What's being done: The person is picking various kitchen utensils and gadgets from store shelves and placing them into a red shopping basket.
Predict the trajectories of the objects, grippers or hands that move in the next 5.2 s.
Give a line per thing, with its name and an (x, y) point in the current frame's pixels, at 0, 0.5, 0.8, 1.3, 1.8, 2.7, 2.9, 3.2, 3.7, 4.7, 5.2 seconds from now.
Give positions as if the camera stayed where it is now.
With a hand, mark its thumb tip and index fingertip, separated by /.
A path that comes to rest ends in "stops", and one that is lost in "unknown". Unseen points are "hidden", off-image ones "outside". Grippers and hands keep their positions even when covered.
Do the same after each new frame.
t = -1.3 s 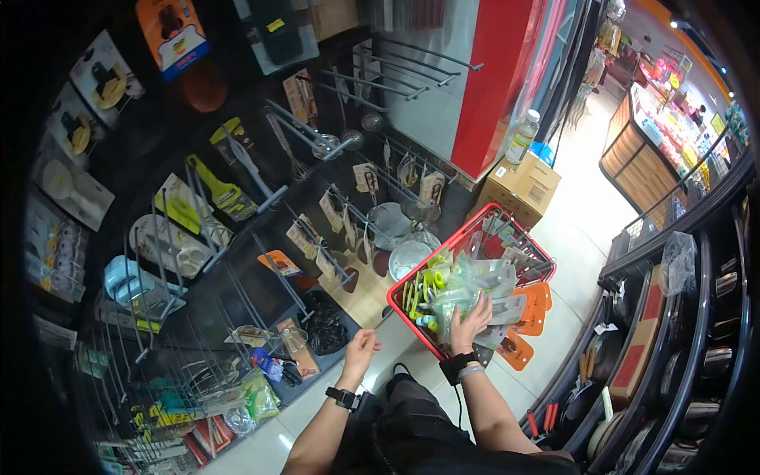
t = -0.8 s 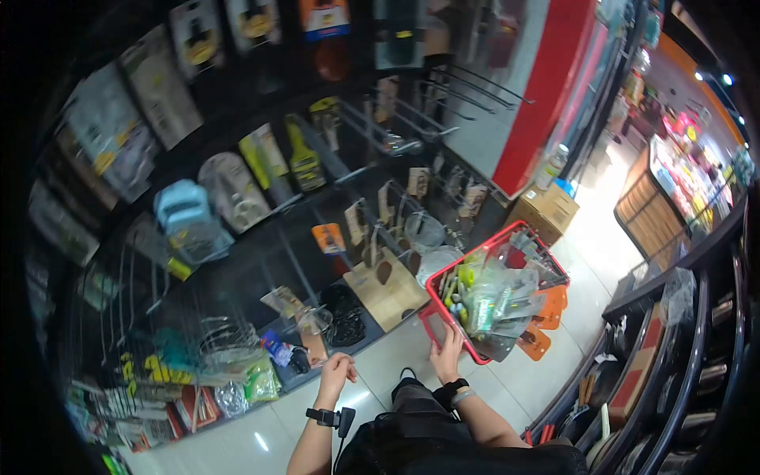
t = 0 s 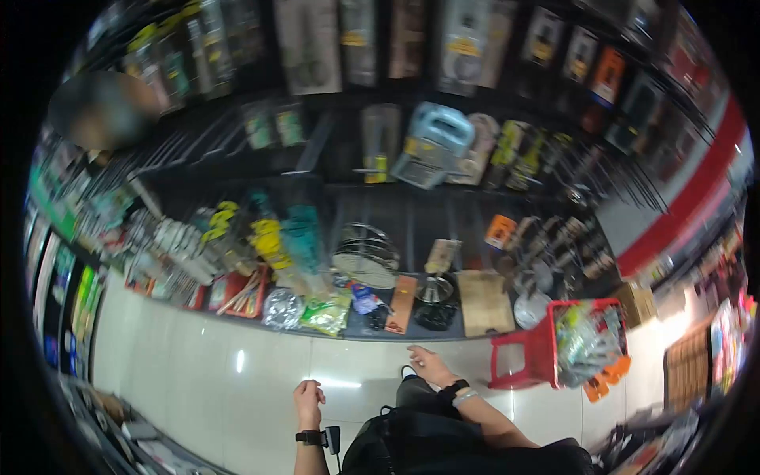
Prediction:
bunch of plastic fork packs: hidden (102, 119) (102, 119) (102, 119) (102, 119) (102, 119) (102, 119) (102, 119) (102, 119) (92, 130) (72, 147)
left hand: (316, 381)/(321, 384) (269, 369)/(274, 367) (255, 336)/(261, 340) (228, 346)/(223, 341) (152, 350)/(150, 349) (105, 281)/(106, 280) (95, 246)/(93, 242) (89, 206)/(84, 195) (93, 197)/(90, 182) (92, 195)/(87, 182) (76, 195)/(74, 186)
right hand: (417, 364)/(413, 351) (354, 321)/(354, 322) (325, 321)/(327, 325) (271, 314)/(277, 314) (180, 318)/(179, 312) (90, 223)/(88, 215) (85, 214)/(82, 203) (78, 190)/(83, 174) (79, 126)/(97, 98) (84, 110)/(87, 108) (63, 128)/(65, 127)

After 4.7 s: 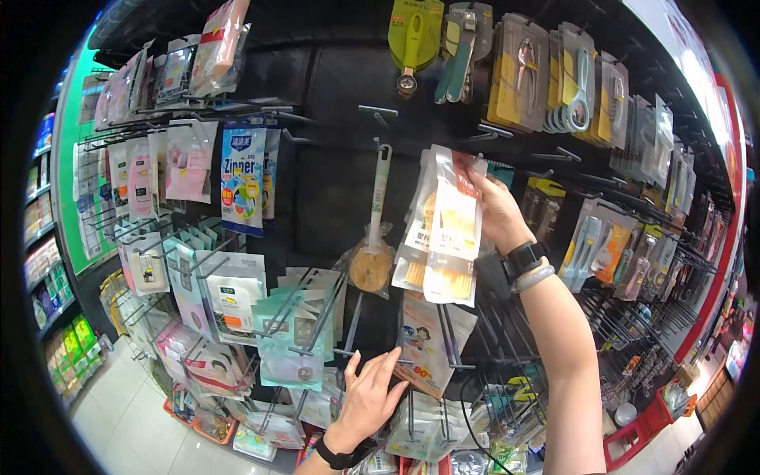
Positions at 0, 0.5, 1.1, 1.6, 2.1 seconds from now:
bunch of plastic fork packs: (444, 226) (465, 236) (325, 369) (307, 399) (230, 423)
left hand: (403, 382)/(395, 349) (378, 382)/(369, 352) (273, 352)/(248, 299) (235, 337)/(241, 325) (172, 389)/(172, 380)
right hand: (472, 165)/(461, 166) (500, 150)/(486, 152) (306, 314)/(295, 305) (326, 303)/(307, 281) (460, 169)/(460, 171)

